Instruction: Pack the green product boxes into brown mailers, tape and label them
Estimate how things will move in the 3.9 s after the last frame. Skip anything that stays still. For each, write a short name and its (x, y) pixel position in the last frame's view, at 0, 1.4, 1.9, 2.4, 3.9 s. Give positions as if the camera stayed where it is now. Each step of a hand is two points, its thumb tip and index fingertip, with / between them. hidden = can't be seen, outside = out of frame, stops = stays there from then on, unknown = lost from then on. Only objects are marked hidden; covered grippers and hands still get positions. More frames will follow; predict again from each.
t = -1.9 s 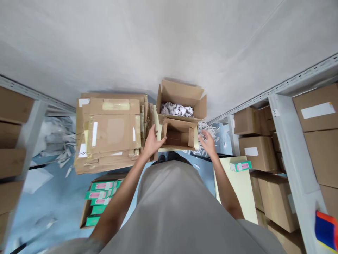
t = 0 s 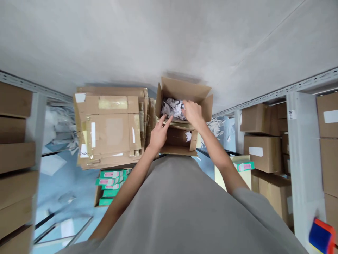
small brown cardboard mailer box: (177, 139) (178, 139) (181, 139) (224, 172) (264, 212)
green product box with pink label: (245, 167) (245, 167) (245, 167) (245, 167) (258, 170)
crumpled white paper ball: (189, 136) (187, 141) (189, 144) (228, 183) (266, 219)
bunch of crumpled white paper: (182, 110) (172, 143) (175, 143) (219, 170) (265, 209)
left hand: (163, 131)/(171, 117) (165, 138)/(159, 123) (168, 144)/(165, 136) (213, 165)/(212, 161) (255, 183)/(254, 171)
right hand: (182, 110)/(182, 106) (189, 140)/(195, 135) (197, 149)/(196, 145) (231, 191)/(225, 188) (269, 230)/(264, 221)

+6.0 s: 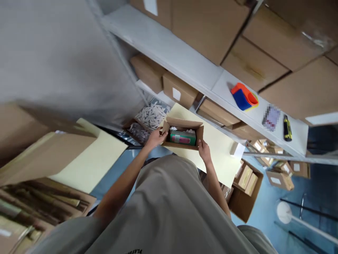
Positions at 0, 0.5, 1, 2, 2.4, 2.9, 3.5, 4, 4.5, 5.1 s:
small brown cardboard mailer box: (183, 134) (91, 157) (54, 175) (43, 180) stops
green product box with pink label: (183, 138) (98, 157) (66, 173) stops
crumpled white paper ball: hidden hidden hidden (38, 150) (60, 165) (68, 176) stops
left hand: (167, 133)/(165, 129) (67, 177)/(67, 174) (33, 197)/(23, 197) (4, 191)/(5, 188) (6, 189)/(6, 189) (4, 191)/(9, 190) (3, 191)/(9, 189) (1, 190)/(7, 188) outside/(6, 189) (1, 190)/(9, 188)
right hand: (200, 140)/(198, 145) (116, 143)/(119, 147) (77, 156)/(83, 156) (25, 154)/(22, 154) (33, 179)/(25, 175) (37, 152)/(36, 147) (57, 145)/(52, 144) (46, 147)/(45, 144) (33, 150)/(32, 145) (18, 163)/(12, 160)

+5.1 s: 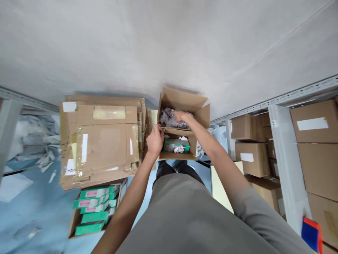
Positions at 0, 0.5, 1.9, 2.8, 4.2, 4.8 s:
small brown cardboard mailer box: (177, 144) (178, 144) (222, 178) (242, 206) (248, 214) (249, 213)
green product box with pink label: (176, 145) (176, 145) (224, 182) (246, 208) hidden hidden
orange and blue tape dispenser: (312, 235) (312, 235) (312, 235) (312, 235) (312, 235) (306, 229)
crumpled white paper ball: (178, 150) (178, 150) (226, 187) hidden hidden hidden
crumpled white paper ball: hidden (180, 113) (229, 174) hidden hidden hidden
left hand: (164, 130)/(160, 127) (163, 130)/(160, 127) (221, 174)/(216, 174) (244, 200)/(257, 197) (262, 203)/(264, 199) (283, 228)/(283, 225)
right hand: (174, 120)/(170, 113) (177, 117)/(177, 110) unknown

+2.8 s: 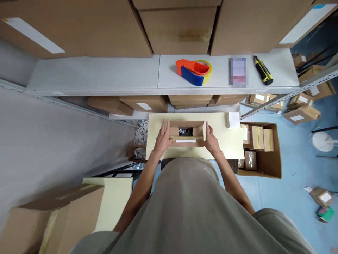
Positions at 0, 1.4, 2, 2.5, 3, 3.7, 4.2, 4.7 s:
orange and blue tape dispenser: (194, 72) (194, 72) (189, 80) (184, 134) (185, 147) (188, 145) (187, 148) (183, 153)
left hand: (173, 138)/(169, 122) (170, 123)/(168, 116) (181, 119)/(181, 114) (181, 148)/(181, 146) (178, 148)/(179, 143) (174, 151)/(179, 150) (172, 162)/(174, 162) (171, 151)/(169, 153)
right hand: (202, 139)/(204, 125) (199, 113)/(198, 108) (187, 90)/(189, 83) (179, 143)/(181, 139) (186, 156)/(187, 147) (194, 156)/(192, 149) (190, 160)/(188, 147) (186, 164)/(189, 153)

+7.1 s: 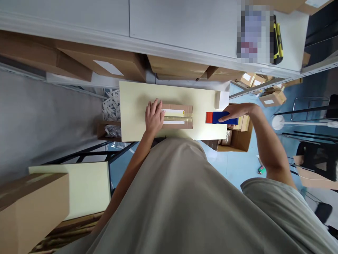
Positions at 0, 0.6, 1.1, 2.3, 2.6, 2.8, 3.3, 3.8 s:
small brown cardboard mailer box: (174, 116) (175, 116) (173, 118) (166, 114) stops
orange and blue tape dispenser: hidden (202, 119) (204, 118) (204, 119) (204, 118) (201, 118) (204, 142) (207, 155)
left hand: (164, 111)/(162, 102) (166, 111)/(162, 101) (166, 115)/(153, 103) (154, 127)/(151, 125) (166, 138)/(161, 134) (181, 142)/(180, 138) (204, 149)/(200, 147) (202, 153)/(199, 149)

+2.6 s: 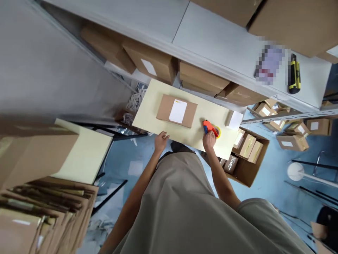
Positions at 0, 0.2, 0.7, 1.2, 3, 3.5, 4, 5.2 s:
small brown cardboard mailer box: (177, 111) (177, 111) (177, 111) (177, 111) (177, 111) (182, 107) (184, 109) (177, 117)
orange and blue tape dispenser: (211, 129) (208, 128) (203, 149) (201, 163) (206, 129) (195, 137) (214, 141) (185, 135)
left hand: (169, 135)/(167, 130) (182, 143)/(181, 139) (201, 157)/(198, 154) (197, 158)/(196, 154) (177, 116)/(172, 116) (184, 119)/(175, 111) (186, 120)/(176, 112) (193, 113)/(182, 101)
right hand: (207, 134)/(209, 131) (205, 133)/(207, 131) (200, 154)/(199, 151) (204, 167)/(204, 161) (204, 134)/(208, 130) (193, 143)/(194, 138) (209, 145)/(210, 142) (181, 140)/(178, 139)

